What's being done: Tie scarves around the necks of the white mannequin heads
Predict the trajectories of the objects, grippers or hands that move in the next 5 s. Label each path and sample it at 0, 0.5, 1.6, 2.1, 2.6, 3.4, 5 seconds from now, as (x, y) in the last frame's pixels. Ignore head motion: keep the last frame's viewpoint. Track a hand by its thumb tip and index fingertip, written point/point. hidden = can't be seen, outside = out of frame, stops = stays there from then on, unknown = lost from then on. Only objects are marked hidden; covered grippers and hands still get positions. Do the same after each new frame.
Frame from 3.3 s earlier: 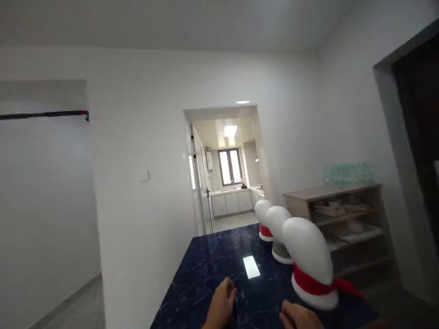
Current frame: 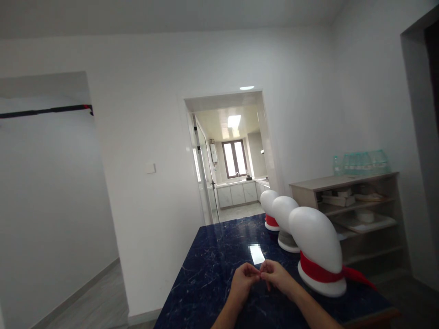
white mannequin head: (317, 245) (317, 245) (317, 245) (317, 245) (276, 242) (235, 241) (235, 240)
red scarf: (322, 271) (322, 271) (322, 271) (322, 271) (286, 268) (283, 267) hidden
left hand: (261, 279)/(258, 274) (253, 278)/(255, 273) (249, 280)/(252, 269) (263, 293)/(266, 273) (291, 283)/(277, 246) (242, 274)/(232, 248) unknown
right hand: (259, 276)/(261, 273) (261, 276)/(262, 271) (269, 271)/(270, 276) (339, 265)/(337, 255) (288, 260)/(288, 245) (251, 260)/(251, 261) unknown

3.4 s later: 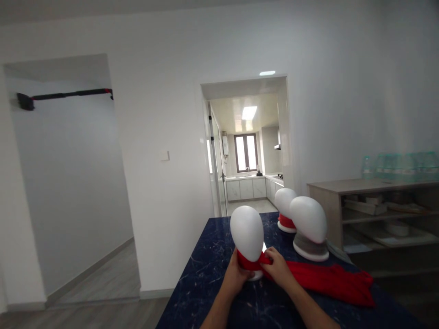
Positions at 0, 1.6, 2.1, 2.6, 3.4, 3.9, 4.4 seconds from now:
red scarf: (302, 275) hidden outside (253, 306) (225, 265) (222, 273) (236, 263)

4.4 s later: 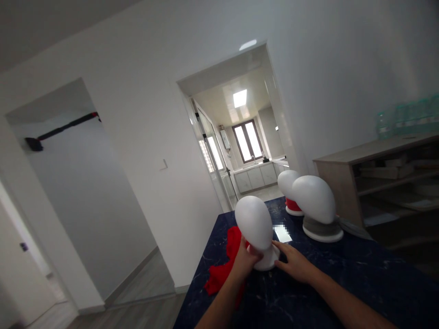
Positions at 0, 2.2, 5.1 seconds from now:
white mannequin head: (256, 229) (205, 227) (205, 227)
white mannequin head: (316, 205) (316, 205) (280, 228)
gray scarf: (322, 227) (322, 224) (299, 278)
left hand: (260, 254)/(250, 232) (266, 288)/(262, 268) (274, 257)/(271, 244)
right hand: (277, 263)/(270, 241) (346, 224)/(346, 214) unknown

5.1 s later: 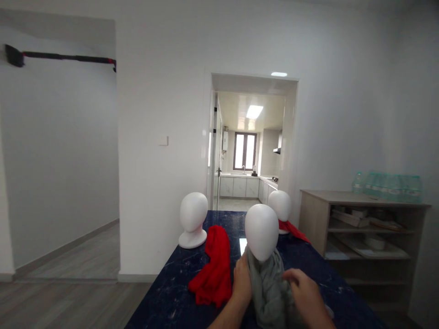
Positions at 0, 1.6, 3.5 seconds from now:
white mannequin head: (262, 239) (259, 240) (323, 257)
gray scarf: (270, 288) (296, 275) (285, 270)
left hand: (253, 263)/(252, 251) (257, 268)/(248, 249) (308, 274)/(314, 276)

